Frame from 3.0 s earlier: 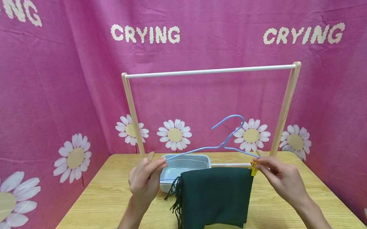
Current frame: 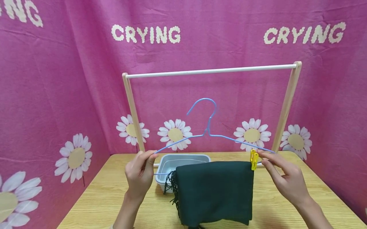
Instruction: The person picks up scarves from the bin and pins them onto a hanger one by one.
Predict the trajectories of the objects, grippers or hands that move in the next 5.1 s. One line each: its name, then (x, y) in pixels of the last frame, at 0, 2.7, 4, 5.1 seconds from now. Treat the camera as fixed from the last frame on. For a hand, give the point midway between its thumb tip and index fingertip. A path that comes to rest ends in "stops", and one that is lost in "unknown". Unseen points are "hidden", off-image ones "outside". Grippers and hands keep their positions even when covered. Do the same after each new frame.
blue wire hanger: (206, 134) (186, 128) (190, 129) (190, 123)
dark green fringed scarf: (214, 192) (196, 184) (198, 184) (203, 186)
yellow clothespin: (254, 160) (231, 151) (232, 151) (241, 144)
light blue clothespin: hidden (233, 189) (240, 171) (189, 152)
left hand: (160, 153) (143, 147) (148, 148) (147, 148)
right hand: (259, 156) (227, 187) (236, 169) (189, 152)

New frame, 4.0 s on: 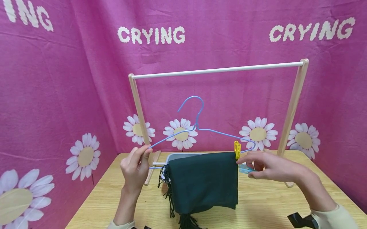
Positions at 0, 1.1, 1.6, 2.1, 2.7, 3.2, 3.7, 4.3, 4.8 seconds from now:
blue wire hanger: (196, 128) (195, 122) (203, 125) (205, 127) (210, 128) (210, 128) (208, 127) (206, 128) (206, 130)
dark green fringed scarf: (204, 182) (209, 184) (212, 187) (214, 188) (218, 190) (219, 191) (219, 187) (218, 184) (217, 188)
yellow clothespin: (237, 150) (247, 143) (252, 147) (254, 149) (258, 151) (259, 151) (254, 146) (254, 151) (255, 156)
light blue clothespin: (245, 170) (194, 151) (185, 154) (183, 164) (187, 166) (187, 167) (187, 165) (184, 165) (182, 166)
left hand: (154, 146) (153, 147) (160, 149) (160, 150) (164, 150) (165, 150) (165, 149) (163, 149) (161, 149)
right hand: (241, 168) (194, 151) (187, 152) (184, 159) (186, 160) (186, 160) (211, 146) (261, 140) (259, 150)

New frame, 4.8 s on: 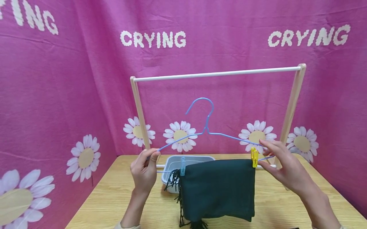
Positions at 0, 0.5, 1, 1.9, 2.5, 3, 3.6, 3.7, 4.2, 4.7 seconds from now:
blue wire hanger: (206, 132) (204, 131) (202, 131) (204, 126) (217, 110) (237, 93) (240, 87) (241, 84) (242, 79) (244, 89)
dark green fringed scarf: (217, 189) (216, 190) (214, 192) (213, 190) (225, 179) (237, 164) (242, 157) (242, 153) (245, 141) (247, 145)
yellow clothespin: (255, 157) (255, 160) (253, 161) (257, 166) (270, 153) (288, 142) (292, 133) (291, 130) (287, 120) (283, 126)
light blue clothespin: (183, 167) (182, 166) (179, 166) (179, 161) (188, 144) (204, 127) (210, 120) (211, 116) (219, 108) (224, 115)
left hand: (162, 150) (162, 150) (161, 149) (163, 139) (162, 130) (152, 138) (152, 142) stops
right hand: (259, 152) (258, 155) (256, 155) (259, 154) (275, 135) (296, 124) (300, 115) (298, 113) (293, 105) (288, 112)

